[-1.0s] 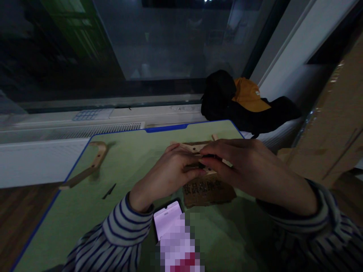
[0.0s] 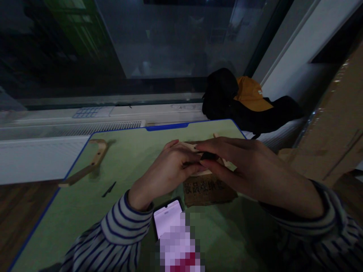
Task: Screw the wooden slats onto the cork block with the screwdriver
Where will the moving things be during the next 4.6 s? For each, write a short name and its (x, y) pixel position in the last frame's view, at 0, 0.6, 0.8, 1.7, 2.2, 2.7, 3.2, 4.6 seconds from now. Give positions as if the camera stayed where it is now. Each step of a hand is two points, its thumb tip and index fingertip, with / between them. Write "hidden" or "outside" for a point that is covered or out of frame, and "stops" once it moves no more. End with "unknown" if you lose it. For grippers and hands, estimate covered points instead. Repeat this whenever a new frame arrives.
small black screwdriver: (208, 156) (207, 154) (205, 157) (203, 156) (206, 154) (202, 151) (200, 157) (204, 155)
right hand: (208, 163)/(195, 151) (207, 159)/(199, 150) (208, 161)/(194, 150) (210, 160)/(197, 149) (207, 158)/(201, 148) (210, 156)/(198, 145) (211, 160)/(196, 147) (210, 161)/(196, 148)

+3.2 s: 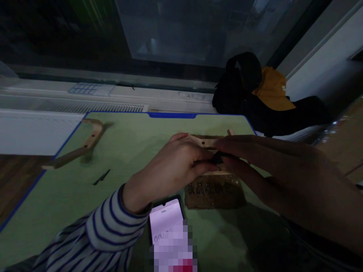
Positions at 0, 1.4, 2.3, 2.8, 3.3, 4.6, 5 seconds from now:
right hand: (231, 163)/(214, 143) (231, 164)/(214, 145) (226, 168)/(204, 145) (221, 159)/(208, 150) (227, 162)/(210, 150) (229, 159)/(211, 147) (226, 161)/(208, 147)

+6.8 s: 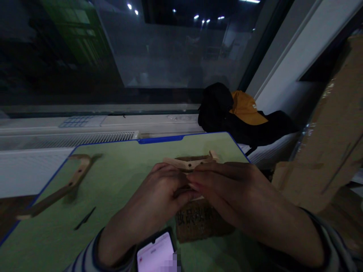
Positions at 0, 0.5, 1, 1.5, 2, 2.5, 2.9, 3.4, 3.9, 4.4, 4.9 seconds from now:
left hand: (198, 192)/(202, 191) (196, 192)/(199, 198) (202, 191)/(204, 191) (197, 192)/(203, 192) (198, 194)/(200, 195) (198, 194)/(198, 192) (200, 195)/(203, 194) (195, 191)/(197, 191) (197, 194)/(206, 192) (199, 193)/(205, 191) (194, 191)/(194, 192)
right hand: (199, 187)/(187, 187) (200, 195)/(185, 196) (197, 189)/(180, 172) (192, 189)/(184, 180) (201, 195)/(184, 191) (194, 194)/(190, 189) (200, 191)/(187, 189) (193, 191)/(179, 180) (194, 191)/(185, 184) (199, 191)/(180, 184) (194, 188)/(184, 185)

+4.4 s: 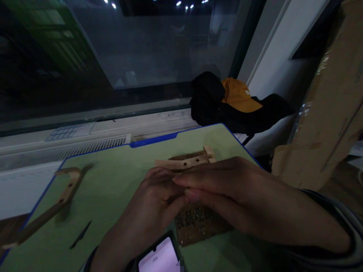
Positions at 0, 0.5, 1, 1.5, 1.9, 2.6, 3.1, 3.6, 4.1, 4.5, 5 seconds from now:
left hand: (195, 195)/(201, 192) (190, 192)/(191, 193) (188, 192)/(199, 195) (194, 192)/(197, 191) (190, 191)/(196, 195) (191, 191)/(204, 187) (195, 192)/(198, 191) (190, 194)/(199, 191) (194, 193)/(205, 186) (192, 196)/(197, 191) (191, 192)/(199, 192)
right hand: (189, 198)/(168, 193) (184, 195)/(175, 191) (190, 195)/(178, 190) (192, 198)/(178, 195) (187, 193)/(178, 188) (187, 193)/(176, 186) (190, 199)/(174, 196) (186, 202)/(178, 197) (190, 196)/(173, 192) (186, 195)/(184, 192) (188, 196)/(178, 194)

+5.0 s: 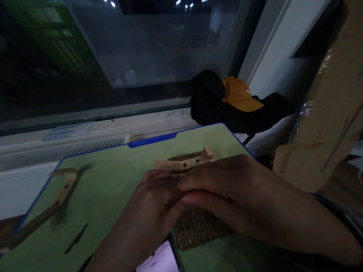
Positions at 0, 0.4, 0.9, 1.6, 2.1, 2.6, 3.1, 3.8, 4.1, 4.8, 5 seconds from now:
left hand: (191, 195)/(200, 194) (190, 196)/(193, 196) (188, 194)/(202, 194) (188, 197)/(204, 194) (186, 195)/(192, 199) (188, 196)/(199, 195) (190, 197)/(199, 198) (188, 194)/(192, 198) (190, 197)/(200, 193) (190, 195)/(194, 198) (187, 196)/(196, 198)
right hand: (188, 200)/(177, 198) (186, 195)/(184, 190) (187, 198)/(180, 191) (184, 205)/(172, 202) (183, 198)/(175, 187) (184, 200)/(178, 189) (188, 205)/(177, 205) (185, 203)/(165, 187) (187, 201)/(178, 196) (190, 196)/(177, 190) (188, 198)/(178, 189)

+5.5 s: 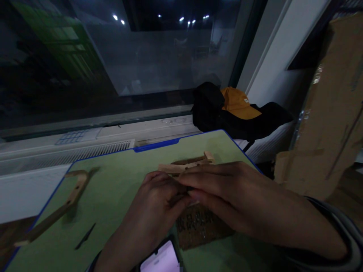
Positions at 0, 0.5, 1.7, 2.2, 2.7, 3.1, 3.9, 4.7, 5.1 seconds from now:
left hand: (193, 195)/(196, 196) (191, 198)/(196, 199) (191, 199)/(195, 203) (192, 195)/(192, 198) (192, 194)/(201, 191) (195, 195)/(193, 199) (195, 195)/(193, 196) (194, 197)/(193, 199) (190, 197)/(192, 205)
right hand: (193, 196)/(173, 184) (190, 194)/(182, 190) (191, 195)/(190, 198) (192, 195)/(174, 181) (190, 191)/(190, 194) (192, 196)/(174, 181) (193, 197)/(177, 180) (195, 198)/(182, 187) (194, 194)/(186, 185)

